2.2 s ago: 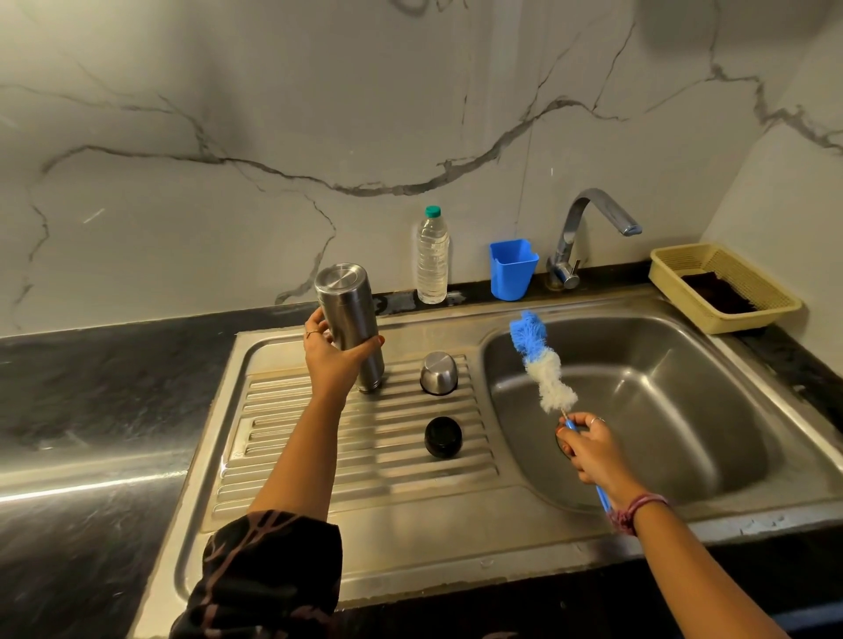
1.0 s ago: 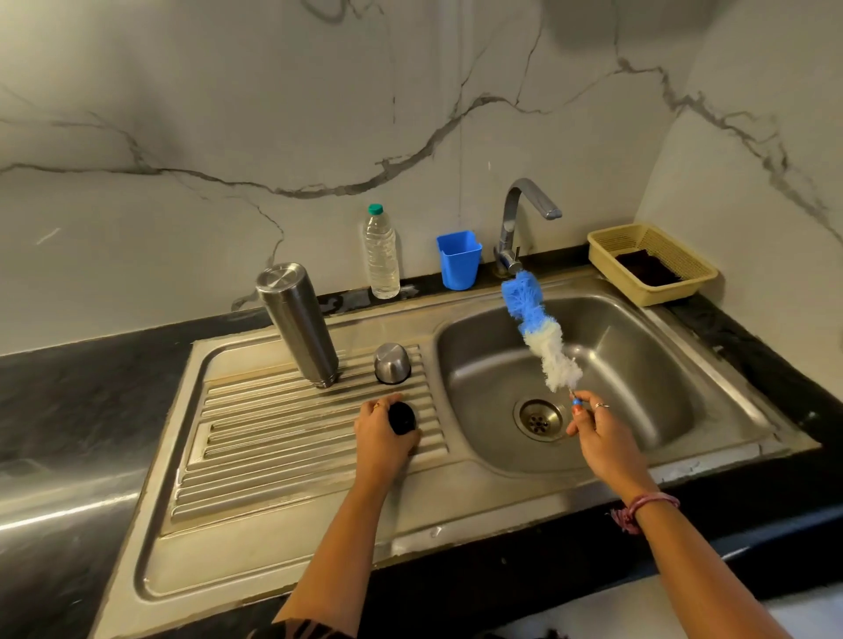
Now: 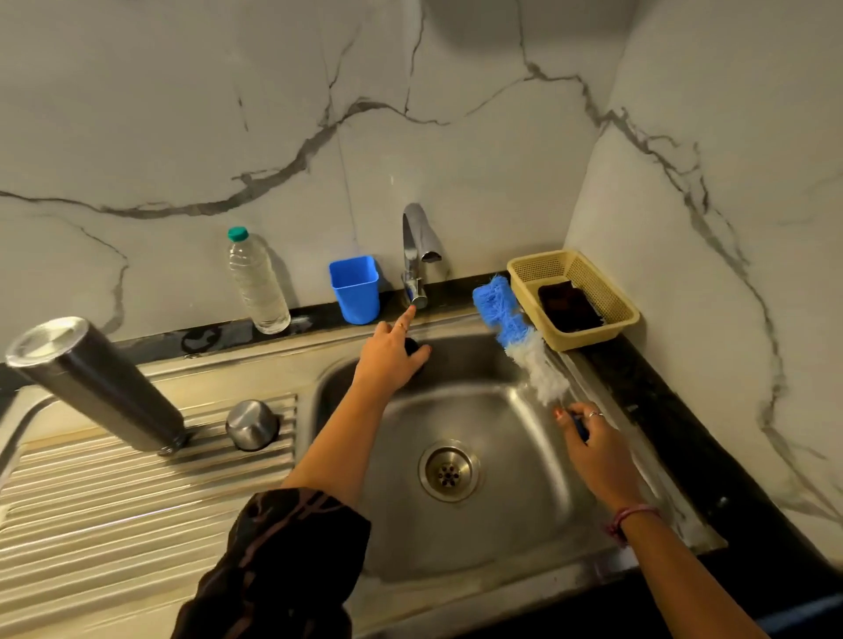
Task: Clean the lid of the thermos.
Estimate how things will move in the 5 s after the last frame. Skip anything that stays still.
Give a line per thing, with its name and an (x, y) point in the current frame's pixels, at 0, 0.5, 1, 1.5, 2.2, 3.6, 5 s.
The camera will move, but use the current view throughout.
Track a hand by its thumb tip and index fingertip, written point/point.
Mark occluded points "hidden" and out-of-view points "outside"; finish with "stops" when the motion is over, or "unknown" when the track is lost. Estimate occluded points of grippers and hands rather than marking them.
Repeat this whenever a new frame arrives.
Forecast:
blue and white bottle brush: (537, 369) (526, 354) (521, 358) (517, 361) (498, 372) (492, 373) (475, 361)
left hand: (428, 345)/(409, 301) (432, 327)/(423, 278) (439, 331)/(423, 276) (438, 334)/(416, 277) (437, 347)/(408, 339) (423, 344)/(417, 344) (418, 347)/(417, 343)
right hand: (560, 414)/(562, 419) (537, 395)/(544, 399) (532, 399)/(539, 406) (530, 402)/(536, 409) (529, 415)/(519, 405) (529, 405)/(515, 375) (516, 384)/(499, 370)

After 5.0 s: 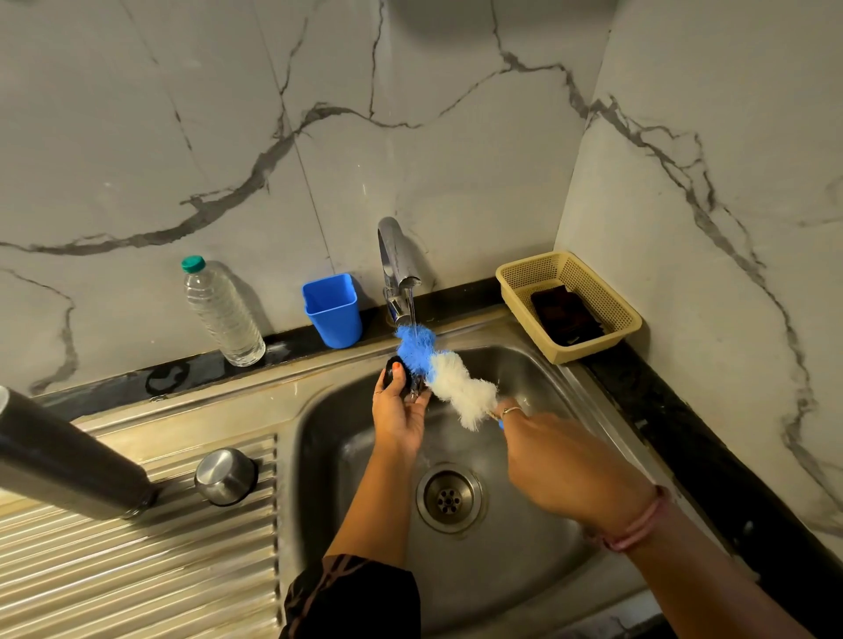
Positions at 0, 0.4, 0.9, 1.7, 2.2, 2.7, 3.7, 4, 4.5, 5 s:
blue and white bottle brush: (468, 394) (466, 392) (459, 391) (467, 397) (474, 402) (476, 391) (475, 382) stops
black thermos stopper: (402, 377) (406, 370) (400, 376) (400, 380) (400, 380) (406, 378) (415, 373) (418, 368) (411, 369) (410, 371)
left hand: (406, 371)/(405, 365) (404, 349)/(400, 353) (396, 362)/(408, 354) (385, 365)/(406, 371) (392, 361)/(407, 368) (411, 362)/(411, 367) (414, 352)/(423, 352) (410, 360)/(424, 359) (414, 361)/(419, 356) (406, 365)/(414, 365)
right hand: (515, 419)/(495, 401) (515, 418)/(508, 434) (506, 419)/(485, 406) (513, 429)/(486, 403) (522, 430)/(500, 412) (526, 416)/(518, 428) (517, 408)/(510, 412) (525, 404)/(514, 409) (517, 406)/(500, 396) (521, 407)/(505, 399)

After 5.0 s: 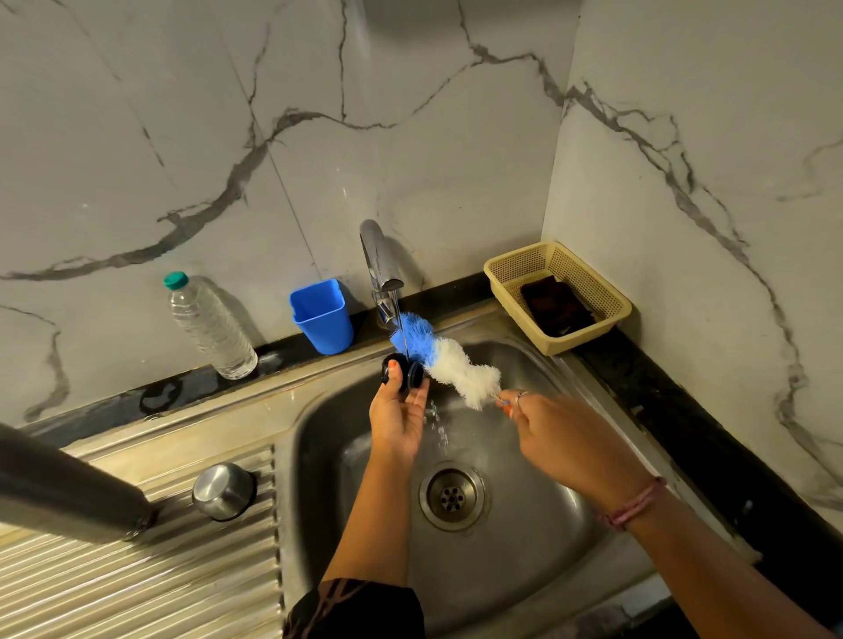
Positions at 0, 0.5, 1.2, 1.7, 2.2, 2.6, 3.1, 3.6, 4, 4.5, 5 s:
blue and white bottle brush: (469, 378) (464, 395) (466, 396) (467, 397) (475, 393) (466, 395) (472, 389) (464, 392) (478, 390) (482, 380) (480, 378)
black thermos stopper: (403, 373) (403, 384) (399, 377) (408, 381) (409, 377) (404, 378) (408, 374) (401, 379) (405, 378) (420, 388) (411, 387)
left hand: (398, 367)/(407, 366) (399, 374)/(404, 369) (387, 377)/(402, 369) (399, 365)/(412, 360) (395, 361)/(411, 357) (392, 361)/(407, 355) (394, 359)/(410, 355) (394, 362)/(406, 357) (392, 368)/(405, 366) (414, 380)/(417, 374) (412, 380)/(406, 372)
right hand: (514, 402)/(498, 396) (511, 423)/(492, 401) (510, 428)/(494, 413) (509, 432)/(495, 413) (510, 427)/(502, 424) (509, 431)/(501, 423) (510, 423)/(503, 419) (508, 426)/(497, 416) (518, 421)/(502, 401) (529, 390)/(511, 378) (539, 383)/(531, 384)

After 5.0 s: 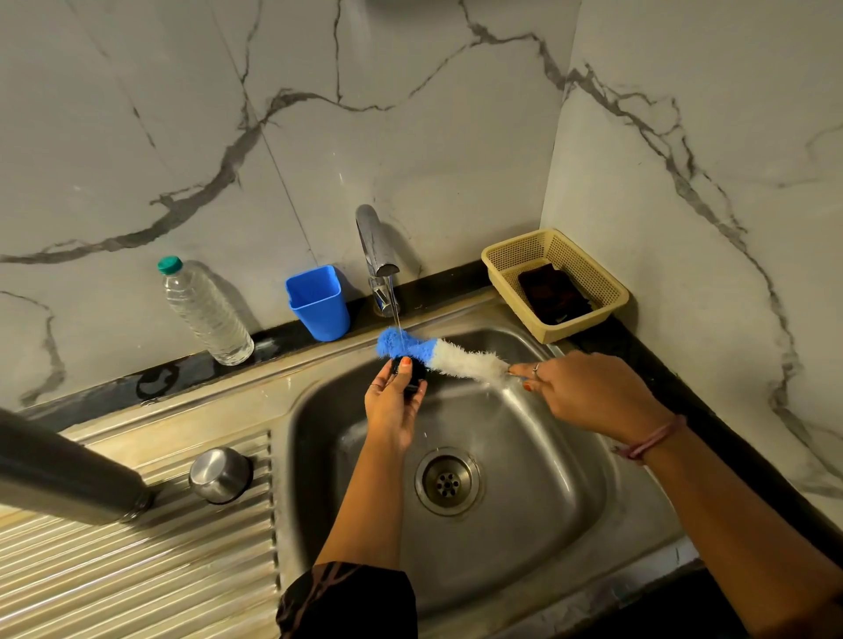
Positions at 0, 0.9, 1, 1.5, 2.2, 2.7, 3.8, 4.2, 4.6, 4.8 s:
blue and white bottle brush: (476, 365) (484, 358) (478, 358) (469, 358) (470, 368) (458, 363) (469, 382) (461, 380) stops
left hand: (408, 367)/(403, 359) (414, 368)/(392, 359) (420, 369)/(397, 359) (425, 370)/(403, 359) (399, 359)/(396, 361) (404, 355)/(411, 364) (389, 362)/(399, 368) (406, 364)/(403, 366) (405, 367)/(405, 361) (398, 359)/(393, 359)
right hand: (534, 370)/(526, 371) (543, 360)/(541, 365) (526, 366)/(526, 365) (512, 368)/(513, 372) (509, 380)/(514, 382) (497, 381)/(496, 378) (508, 400)/(499, 407) (510, 404)/(506, 412) (507, 397)/(514, 414) (507, 394)/(508, 406)

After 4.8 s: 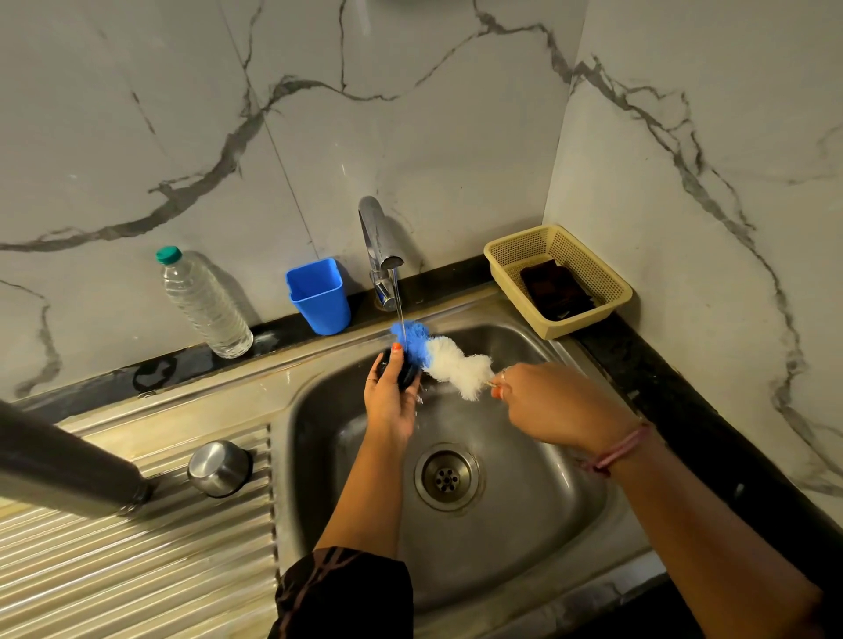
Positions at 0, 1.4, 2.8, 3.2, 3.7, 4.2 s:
blue and white bottle brush: (464, 372) (469, 364) (488, 340) (485, 342) (481, 347) (469, 385)
black thermos stopper: (400, 369) (412, 357) (402, 331) (408, 337) (410, 344) (398, 416)
left hand: (399, 353)/(394, 353) (408, 350)/(414, 347) (416, 354)/(378, 297) (421, 356)/(378, 289) (422, 360)/(379, 297) (402, 415)/(345, 387)
right hand: (511, 389)/(511, 402) (509, 382)/(517, 402) (518, 368)/(508, 369) (514, 371)/(508, 369) (509, 374)/(507, 369) (506, 417)/(503, 405)

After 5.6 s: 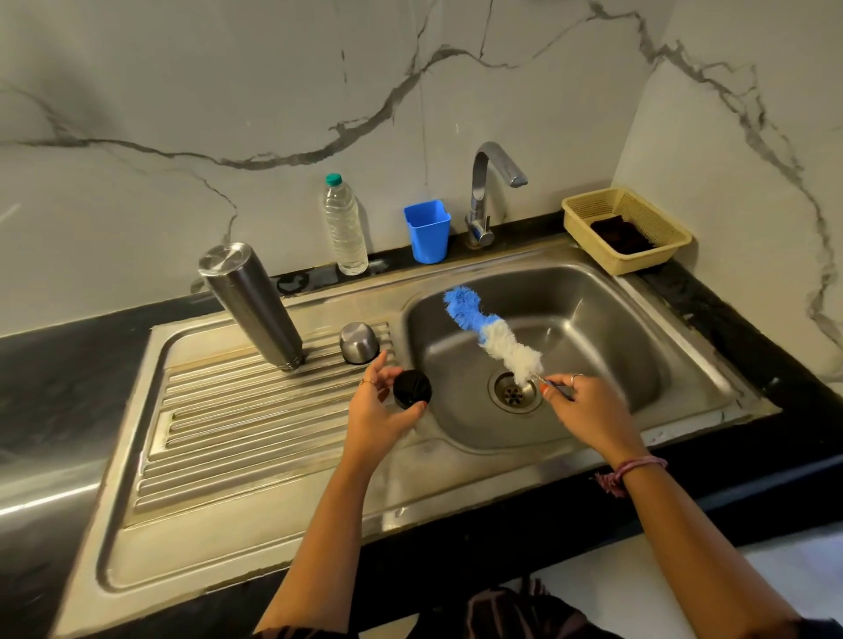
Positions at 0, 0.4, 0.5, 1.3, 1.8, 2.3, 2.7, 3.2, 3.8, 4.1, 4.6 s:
blue and white bottle brush: (515, 354) (496, 358) (494, 356) (496, 354) (509, 345) (571, 305) (594, 287) (594, 283) (590, 284) (586, 290) (587, 302)
black thermos stopper: (411, 389) (367, 403) stops
steel thermos cup lid: (358, 343) (358, 343) (358, 343) (359, 340) (366, 340) (437, 292) (486, 262) (500, 242) (496, 261) (494, 272) (494, 300)
left hand: (420, 410)/(385, 358) (378, 423)/(344, 376) (376, 423)/(346, 377) (365, 346)/(339, 320) (377, 349)/(355, 315) (454, 307)/(428, 279) (501, 264)/(482, 232) (514, 239)/(500, 212) (499, 243)/(486, 226) (508, 269)/(485, 240) (490, 288)/(497, 297)
right hand: (542, 384)/(541, 378) (523, 387)/(521, 382) (521, 386)/(519, 380) (517, 384)/(517, 381) (531, 376)/(537, 384) (600, 340)/(602, 354) (626, 319)/(626, 330) (626, 311)/(625, 323) (622, 307)/(622, 325) (617, 312)/(618, 326) (630, 325)/(628, 329)

